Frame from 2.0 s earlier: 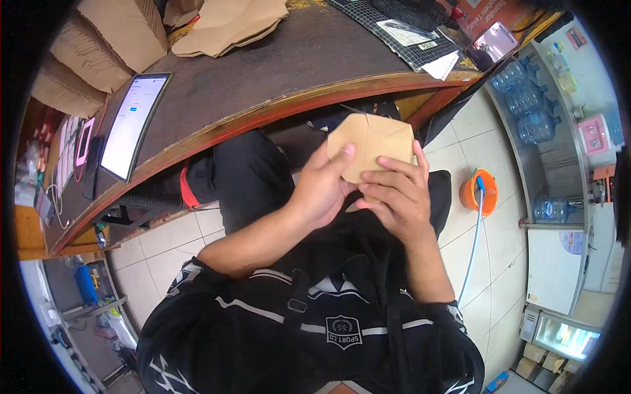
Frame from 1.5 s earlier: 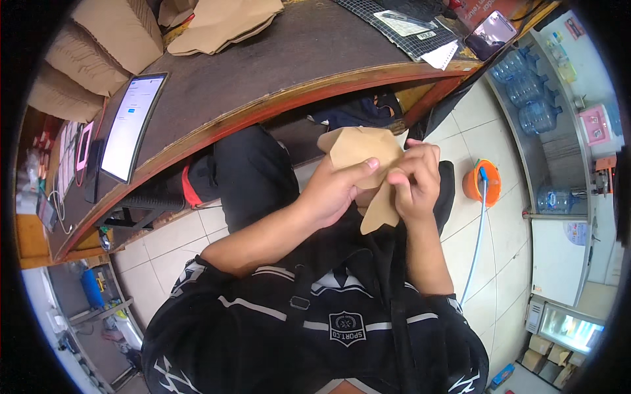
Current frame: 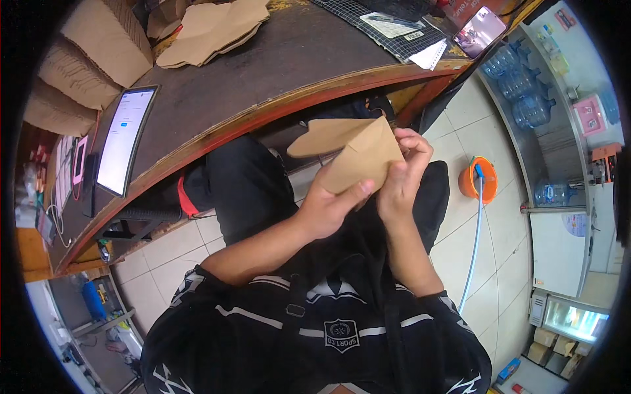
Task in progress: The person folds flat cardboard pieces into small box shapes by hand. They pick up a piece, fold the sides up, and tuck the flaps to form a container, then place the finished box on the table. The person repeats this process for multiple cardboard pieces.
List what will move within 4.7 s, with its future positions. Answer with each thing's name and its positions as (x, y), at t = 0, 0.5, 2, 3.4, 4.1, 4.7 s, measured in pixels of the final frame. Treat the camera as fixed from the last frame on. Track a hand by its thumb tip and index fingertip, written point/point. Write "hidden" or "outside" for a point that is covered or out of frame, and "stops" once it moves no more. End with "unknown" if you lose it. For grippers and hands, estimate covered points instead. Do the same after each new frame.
brown cardboard takeout box: (359, 156) (373, 175) (357, 175) (347, 155) (350, 162) (360, 210)
left hand: (370, 184)/(374, 158) (336, 222)/(378, 233) (326, 154)/(365, 147) (347, 160)/(353, 150) (343, 172)/(357, 154) (357, 205)/(375, 175)
right hand: (397, 161)/(406, 138) (411, 176)/(395, 131) (353, 235)/(357, 223) (363, 185)/(375, 192) (369, 181)/(382, 176) (378, 189)/(367, 166)

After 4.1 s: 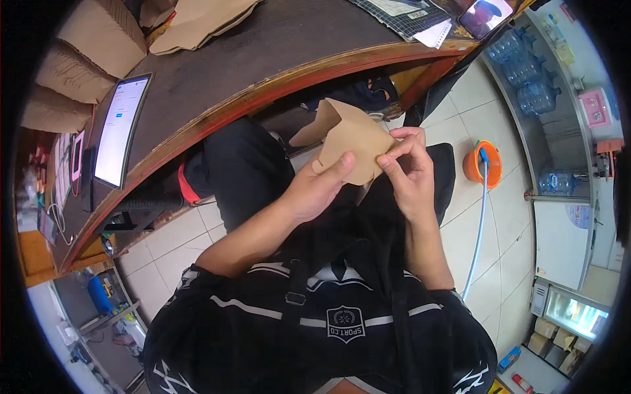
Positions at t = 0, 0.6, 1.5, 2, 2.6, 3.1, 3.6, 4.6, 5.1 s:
brown cardboard takeout box: (353, 143) (364, 193) (347, 193) (349, 198) (356, 174) (355, 185) (339, 183) (318, 163) (330, 151)
left hand: (346, 153)/(361, 134) (362, 188)/(380, 156) (351, 185)/(350, 175) (356, 194)/(354, 187) (343, 208)/(359, 199) (303, 188)/(352, 178) (329, 184)/(346, 174) (308, 160)/(327, 149) (326, 196)/(292, 105)
right hand: (373, 162)/(387, 157) (384, 171)/(371, 147) (362, 192)/(358, 179) (367, 199)/(376, 193) (361, 223)/(393, 155) (351, 237)/(377, 129) (340, 227)/(369, 124) (319, 207)/(334, 138) (368, 179)/(365, 96)

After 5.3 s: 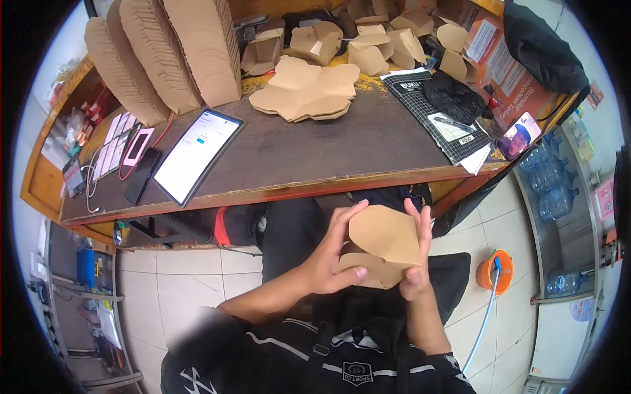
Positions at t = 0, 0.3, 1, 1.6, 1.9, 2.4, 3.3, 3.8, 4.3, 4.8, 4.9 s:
brown cardboard takeout box: (381, 246) (370, 210) hidden hidden hidden hidden hidden hidden hidden hidden hidden
brown cardboard takeout box: (306, 87) (306, 87) (306, 87) (325, 87) (327, 86) (318, 85) (426, 247) (406, 254) (405, 254) (399, 261) (401, 255)
left hand: (366, 271)/(360, 201) (333, 204)/(364, 192) (339, 115)/(332, 92) (316, 125)/(325, 105) (307, 128)/(318, 108) (302, 78)/(302, 77) (408, 236)/(414, 221) (404, 247)/(407, 241) (404, 250)/(404, 247) (400, 238)/(406, 242) (400, 230)/(409, 234)
right hand: (416, 275)/(425, 204) (450, 258)/(463, 202) (430, 274)/(438, 257) (388, 287)/(394, 267) (383, 291)/(387, 271) (381, 292)/(384, 273) (431, 239)/(436, 243) (411, 258)/(411, 247) (417, 259)/(426, 257) (414, 257)/(420, 253) (404, 260)/(409, 256)

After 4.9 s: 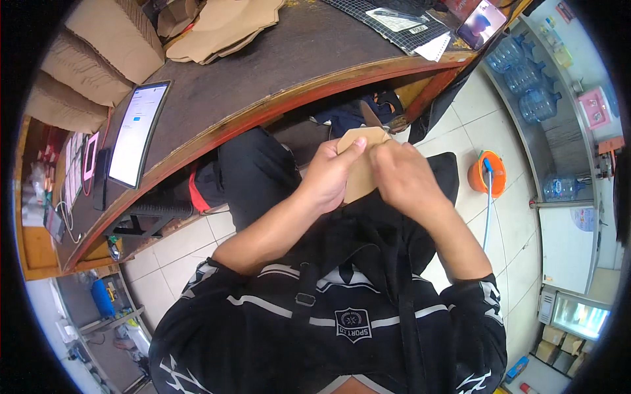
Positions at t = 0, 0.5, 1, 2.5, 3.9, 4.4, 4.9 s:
brown cardboard takeout box: (362, 161) (368, 145) (364, 139) (372, 178) (402, 177) (400, 183) (398, 183)
left hand: (360, 135)/(374, 138) (357, 132)/(369, 126) (363, 139)/(369, 134) (351, 224)/(377, 211) (374, 166)/(384, 135) (386, 180)/(400, 142) (366, 126)/(406, 125)
right hand: (375, 169)/(380, 162) (367, 182)/(374, 173) (378, 161)/(389, 167) (403, 189)/(403, 170) (476, 175)/(471, 173) (475, 180)/(469, 182) (478, 162)/(463, 160)

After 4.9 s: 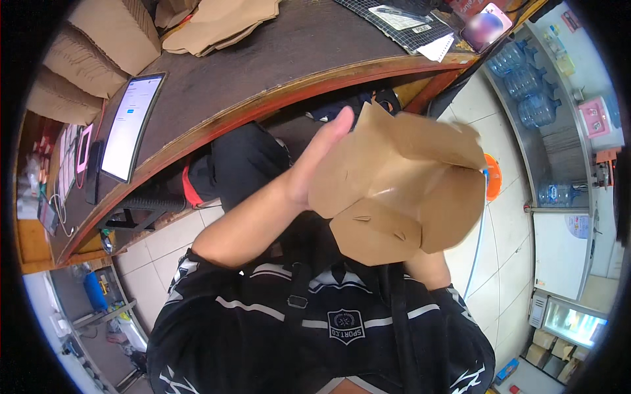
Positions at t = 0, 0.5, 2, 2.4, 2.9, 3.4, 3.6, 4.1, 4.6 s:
brown cardboard takeout box: (396, 187) (367, 189) (406, 207) (401, 157) (370, 162) (368, 163) (369, 156) (371, 148) (343, 144)
left hand: (366, 127)/(407, 127) (367, 160)/(366, 138) (367, 160)/(368, 152) (338, 123)/(342, 121) (313, 117)/(320, 113) (303, 128)/(316, 122) (300, 124)/(311, 119) (302, 124)/(309, 117) (275, 123)/(282, 123)
right hand: (478, 167)/(463, 165) (456, 176)/(438, 166) (453, 154)/(447, 149) (475, 161)/(473, 106) (398, 138)/(420, 100) (358, 189)/(339, 145) (348, 181)/(337, 134) (350, 185)/(339, 132) (393, 180)/(381, 137)

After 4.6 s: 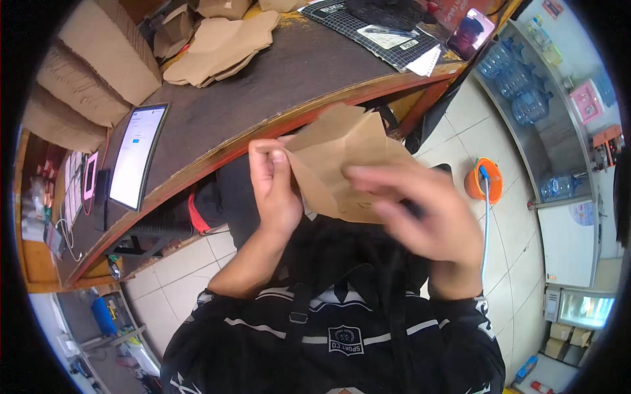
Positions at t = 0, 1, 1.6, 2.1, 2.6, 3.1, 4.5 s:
brown cardboard takeout box: (345, 165) (357, 159) (344, 153) (360, 185) (350, 200) (355, 211) (337, 186)
left hand: (281, 149)/(287, 149) (318, 173)/(329, 158) (350, 173)/(354, 158) (352, 190)/(360, 164) (356, 181)/(357, 176) (363, 196)/(362, 190) (328, 232)/(299, 177)
right hand: (394, 196)/(380, 157) (385, 190)/(386, 184) (361, 181)/(377, 185) (387, 182)/(383, 150) (370, 192)/(364, 181) (375, 201)/(387, 196) (336, 222)/(362, 176)

